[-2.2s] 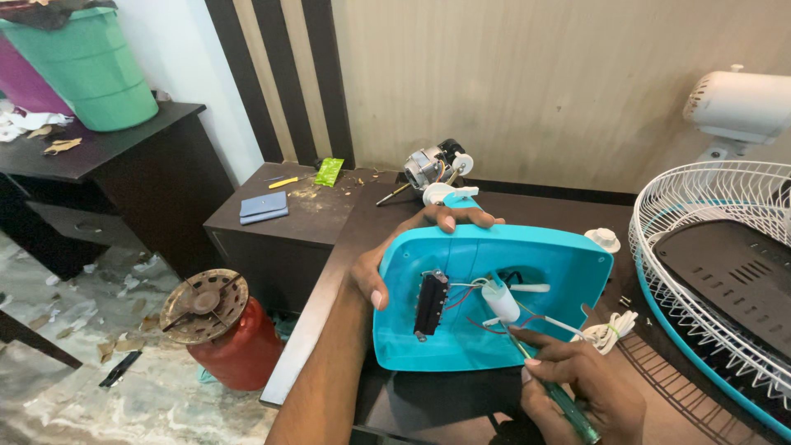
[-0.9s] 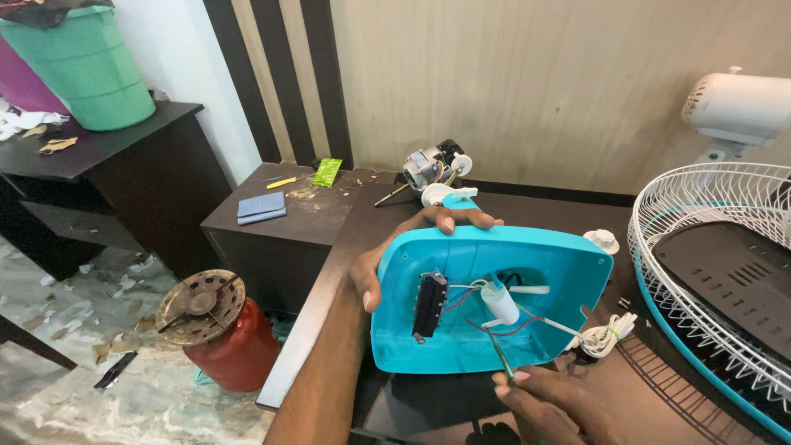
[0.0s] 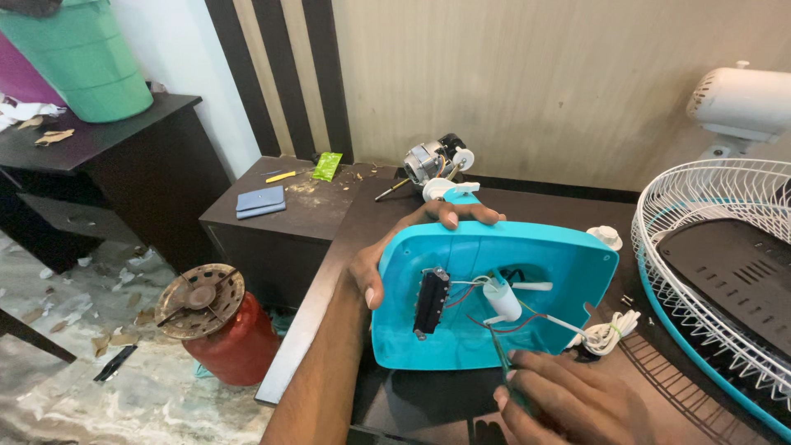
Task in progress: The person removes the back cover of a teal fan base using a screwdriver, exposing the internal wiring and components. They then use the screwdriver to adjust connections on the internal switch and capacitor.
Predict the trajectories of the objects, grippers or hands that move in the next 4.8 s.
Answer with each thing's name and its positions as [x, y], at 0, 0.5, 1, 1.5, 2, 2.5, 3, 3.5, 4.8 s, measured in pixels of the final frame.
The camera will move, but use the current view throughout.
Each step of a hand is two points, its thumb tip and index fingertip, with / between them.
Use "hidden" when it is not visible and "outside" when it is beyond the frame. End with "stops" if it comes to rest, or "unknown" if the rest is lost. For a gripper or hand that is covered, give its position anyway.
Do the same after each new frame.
teal fan base: [489, 295] [488, 296] [486, 290] [490, 289] [488, 290] [495, 289] [490, 287] [502, 262] [532, 277]
green screwdriver: [512, 383] [513, 387] [516, 388] [526, 390] [516, 393] [530, 384] [530, 377] [545, 350] [572, 366]
left hand: [373, 302]/[449, 222] [383, 303]/[454, 219] [379, 294]/[446, 215] [390, 286]/[454, 214] [388, 288]/[452, 213] [400, 284]/[459, 215] [406, 278]/[469, 211] [419, 215]/[450, 144] [553, 207]/[602, 162]
right hand: [500, 402]/[511, 398] [524, 404]/[529, 379] [533, 407]/[513, 373] [510, 405]/[514, 363] [522, 417]/[520, 377] [528, 416]/[518, 413] [531, 402]/[537, 354] [534, 359]/[551, 332] [546, 351]/[558, 336]

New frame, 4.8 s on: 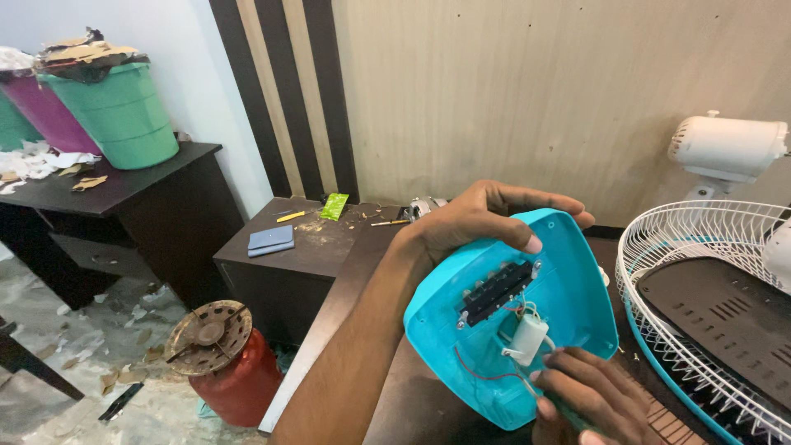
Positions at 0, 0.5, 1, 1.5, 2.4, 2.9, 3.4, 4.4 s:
teal fan base: [514, 316] [502, 318] [509, 317] [503, 327] [501, 326] [499, 314] [500, 305] [497, 303]
green screwdriver: [559, 404] [541, 406] [546, 402] [539, 414] [544, 407] [538, 398] [538, 397] [527, 413]
left hand: [529, 253]/[575, 212] [457, 286]/[510, 244] [423, 285]/[473, 238] [419, 345]/[403, 276] [431, 363]/[378, 344] [443, 371]/[426, 342] [460, 372]/[462, 346] [498, 373]/[479, 346]
right hand: [534, 389]/[545, 374] [519, 420]/[531, 395] [525, 414]/[531, 389] [519, 416]/[529, 387] [523, 421]/[567, 417] [520, 408]/[541, 400] [534, 422]/[531, 392] outside/[528, 381]

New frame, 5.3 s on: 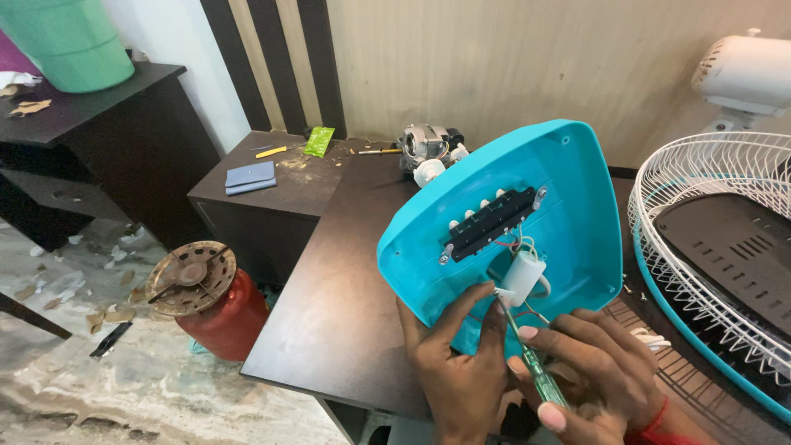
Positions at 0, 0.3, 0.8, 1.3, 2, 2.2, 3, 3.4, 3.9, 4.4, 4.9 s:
green screwdriver: [533, 361] [530, 361] [555, 352] [568, 357] [550, 357] [576, 355] [564, 354] [549, 366] stops
right hand: [512, 364]/[543, 398] [515, 386]/[543, 402] [519, 366]/[574, 364] [535, 369]/[565, 371] [519, 369]/[578, 383] [554, 349]/[623, 377] [528, 360]/[544, 334] [558, 412]/[569, 341] [515, 366]/[535, 394] [533, 378]/[564, 378] [554, 406]/[561, 351]

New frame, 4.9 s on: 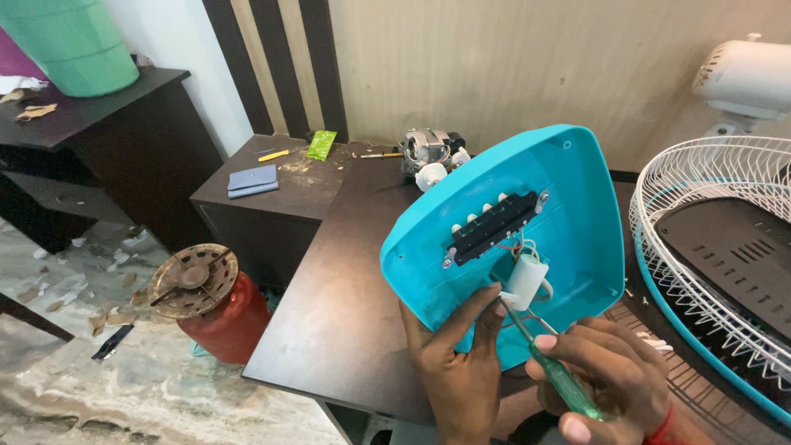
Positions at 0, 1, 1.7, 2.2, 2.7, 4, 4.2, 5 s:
green screwdriver: [554, 370] [554, 365] [557, 364] [560, 364] [558, 365] [635, 353] [570, 366] [528, 349]
right hand: [559, 412]/[566, 357] [525, 378]/[556, 383] [554, 393]/[563, 331] [566, 391]/[567, 324] [546, 386]/[574, 331] [592, 340]/[669, 344] [556, 327]/[551, 319] [493, 332]/[509, 298]

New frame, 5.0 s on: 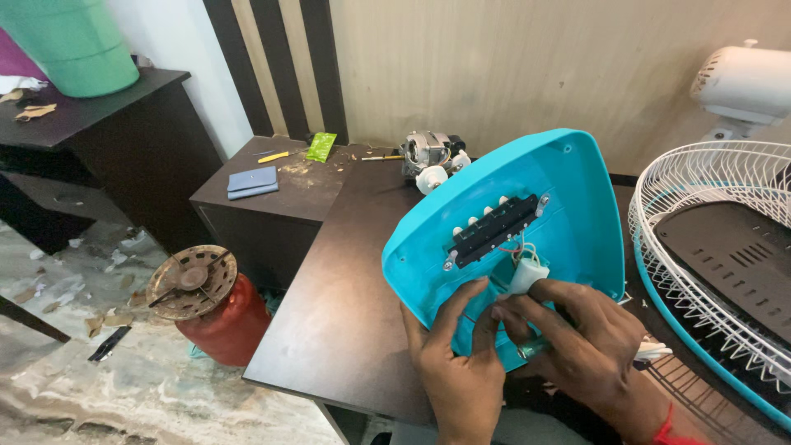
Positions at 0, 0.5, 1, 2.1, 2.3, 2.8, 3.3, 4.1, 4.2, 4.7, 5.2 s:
teal fan base: [509, 248] [511, 249] [506, 251] [478, 254] [478, 255] [478, 255] [481, 258] [487, 265] [487, 264] [487, 265] [480, 263]
green screwdriver: [530, 349] [562, 357] [655, 371] [723, 392] [722, 390] outside [767, 350] [606, 360] [632, 337] [615, 286] [615, 289]
small metal screw: hidden hidden [600, 294] hidden hidden [732, 404] stops
left hand: [497, 312]/[485, 281] [505, 306]/[483, 282] [500, 304]/[474, 280] [476, 306]/[439, 269] [477, 306]/[441, 269] [475, 307]/[440, 269] [459, 324]/[432, 279] [439, 293]/[413, 256] [438, 292]/[411, 255] [431, 291]/[416, 268] [450, 291]/[410, 262]
right hand: [495, 332]/[512, 299] [520, 313]/[535, 298] [593, 307]/[615, 300] [709, 415]/[712, 391] [720, 412]/[708, 387] outside outside/[774, 363] [554, 337]/[586, 323] [571, 307]/[602, 294] [574, 263]/[646, 272] [575, 249]/[644, 273]

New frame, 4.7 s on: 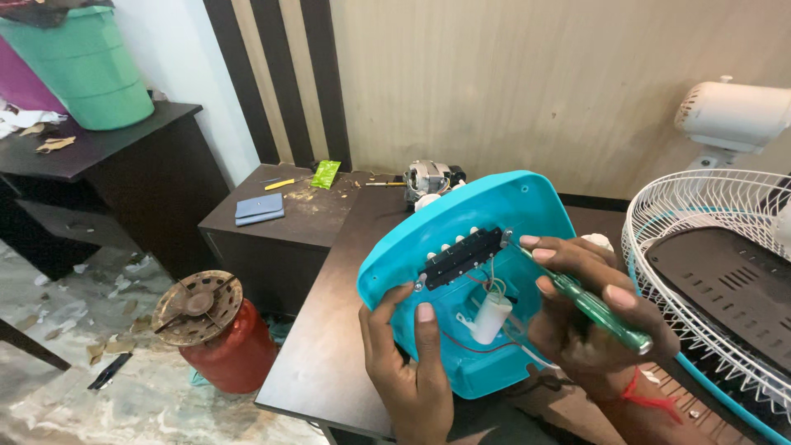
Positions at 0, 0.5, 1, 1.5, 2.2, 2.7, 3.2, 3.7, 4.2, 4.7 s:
green screwdriver: [585, 300] [587, 304] [591, 302] [574, 289] [564, 273] [566, 273] [568, 286] [580, 279] [559, 290] [579, 277]
left hand: [424, 307]/[411, 286] [442, 307]/[406, 280] [450, 308]/[409, 278] [451, 310]/[406, 280] [438, 313]/[405, 278] stops
right hand: [550, 280]/[608, 287] [553, 268]/[609, 289] [559, 265]/[624, 284] [539, 262]/[617, 288] [519, 275]/[607, 275] [530, 276]/[607, 274] [525, 272]/[613, 292] [537, 263]/[651, 287] [525, 294]/[605, 308] [590, 272]/[539, 246]

